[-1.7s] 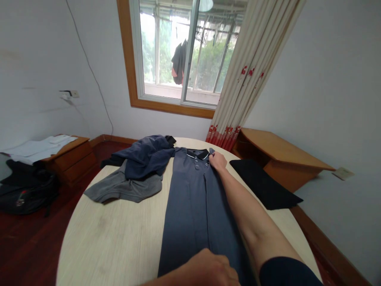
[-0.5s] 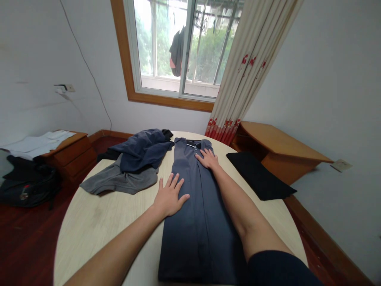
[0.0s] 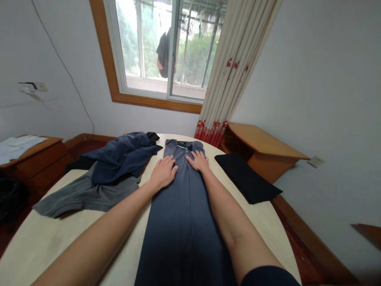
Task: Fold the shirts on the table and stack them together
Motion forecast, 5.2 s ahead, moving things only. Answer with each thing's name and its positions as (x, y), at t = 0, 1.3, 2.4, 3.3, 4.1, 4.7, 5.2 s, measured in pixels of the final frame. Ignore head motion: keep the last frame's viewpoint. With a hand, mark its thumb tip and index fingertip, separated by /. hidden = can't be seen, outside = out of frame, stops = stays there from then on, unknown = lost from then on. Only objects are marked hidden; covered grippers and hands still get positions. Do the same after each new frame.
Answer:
slate blue-grey polo shirt: (183, 203) (184, 206) (186, 204) (184, 195) (177, 234) (177, 217) (176, 218)
left hand: (177, 166)/(176, 161) (171, 227)/(171, 200) (141, 230)/(157, 220) (156, 179)/(154, 179) (138, 252)/(147, 225) (154, 176)/(154, 169) (150, 175)/(153, 179)
right hand: (187, 155)/(192, 151) (204, 208)/(203, 191) (218, 215)/(212, 204) (214, 183)/(213, 184) (215, 252)/(209, 236) (203, 179)/(199, 174) (203, 183)/(197, 175)

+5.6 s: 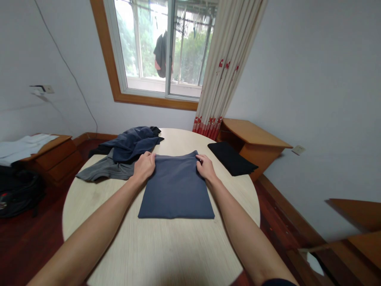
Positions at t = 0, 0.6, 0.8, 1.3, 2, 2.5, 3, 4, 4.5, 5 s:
slate blue-grey polo shirt: (176, 186) (176, 186) (177, 184) (176, 187) (176, 183) (177, 177) (179, 176) (178, 174) (179, 180) (177, 184)
left hand: (155, 153)/(156, 158) (157, 156)/(159, 153) (157, 156)/(158, 148) (176, 173)/(176, 164) (172, 167)/(164, 156) (174, 162)/(167, 153) (174, 178)/(172, 169) (179, 189)/(177, 178) (165, 185)/(168, 174) (180, 194)/(178, 180)
right hand: (198, 162)/(193, 156) (196, 163)/(193, 158) (198, 162)/(196, 154) (177, 171)/(178, 161) (189, 165)/(199, 158) (179, 170)/(183, 162) (185, 170)/(189, 163) (185, 174)/(186, 167) (183, 186)/(190, 178) (194, 181)/(198, 172)

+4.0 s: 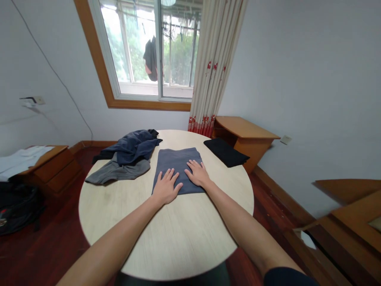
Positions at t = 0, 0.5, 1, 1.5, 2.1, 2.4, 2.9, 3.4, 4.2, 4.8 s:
slate blue-grey polo shirt: (179, 170) (181, 176) (180, 180) (182, 182) (185, 183) (191, 181) (197, 182) (180, 181) (186, 178) (185, 175)
left hand: (182, 183)/(179, 174) (169, 181)/(170, 171) (184, 187)/(180, 176) (169, 179)/(161, 168) (158, 172)/(153, 163) (165, 170)/(161, 165) (171, 167)/(167, 167) (151, 172)/(151, 165) (158, 185)/(161, 184) (170, 187)/(167, 188)
right hand: (186, 170)/(186, 163) (185, 180)/(191, 173) (195, 175)/(198, 167) (196, 170)/(204, 165) (195, 161)/(195, 160) (206, 157)/(203, 155) (213, 159)/(210, 157) (189, 153)/(187, 148) (192, 167)/(193, 161) (195, 159)/(195, 155)

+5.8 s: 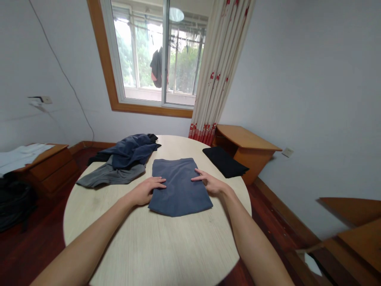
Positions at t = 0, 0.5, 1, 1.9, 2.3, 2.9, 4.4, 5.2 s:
slate blue-grey polo shirt: (179, 188) (178, 182) (175, 179) (175, 180) (176, 188) stops
left hand: (158, 193)/(166, 189) (153, 189)/(161, 186) (159, 176)/(154, 172) (157, 186)/(152, 171) (156, 198)/(153, 178) (156, 175)/(152, 179) (175, 191)/(170, 179) (179, 204)/(175, 182)
right hand: (198, 191)/(192, 181) (200, 184)/(199, 183) (195, 172)/(196, 171) (198, 176)/(198, 170) (200, 184)/(198, 174) (198, 174)/(193, 171) (183, 177)/(182, 171) (184, 176)/(183, 171)

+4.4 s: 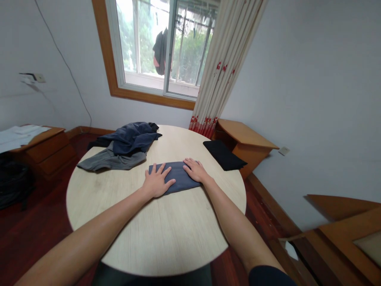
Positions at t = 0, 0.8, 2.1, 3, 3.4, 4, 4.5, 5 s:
slate blue-grey polo shirt: (176, 176) (177, 175) (167, 193) (210, 159) (235, 143) (221, 157) stops
left hand: (175, 179)/(171, 168) (178, 191)/(175, 171) (168, 167)/(165, 166) (171, 167)/(171, 165) (173, 169)/(175, 170) (175, 174)/(177, 175) (164, 153)/(164, 154) (132, 149)/(134, 147)
right hand: (183, 166)/(182, 161) (184, 166)/(183, 161) (179, 171)/(180, 166) (220, 138)/(218, 137) (234, 122)/(231, 123) (223, 151)/(226, 154) (195, 156)/(196, 152) (182, 167)/(184, 163)

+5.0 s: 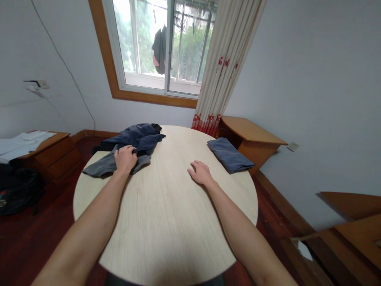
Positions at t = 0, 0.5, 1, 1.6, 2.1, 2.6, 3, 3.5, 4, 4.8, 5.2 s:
navy blue shirt: (138, 140) (139, 139) (135, 139) (140, 152) (178, 153) (172, 167) (172, 181) (171, 209) (170, 218) (162, 201) (159, 206)
left hand: (137, 153)/(139, 150) (125, 142)/(123, 136) (156, 140)/(155, 143) (173, 182)/(179, 163) (150, 160)/(155, 156) (151, 146)/(155, 149) (167, 167)/(166, 157) (175, 198)/(179, 193) (196, 194)/(191, 168) unknown
right hand: (189, 169)/(190, 165) (185, 171)/(186, 163) (182, 172)/(185, 159) (180, 171)/(180, 170) (233, 152)/(231, 152) (225, 150)/(228, 143) (204, 166)/(210, 158) (204, 162)/(204, 161) (193, 162)/(188, 164) (208, 156)/(209, 152) (200, 160)/(206, 151)

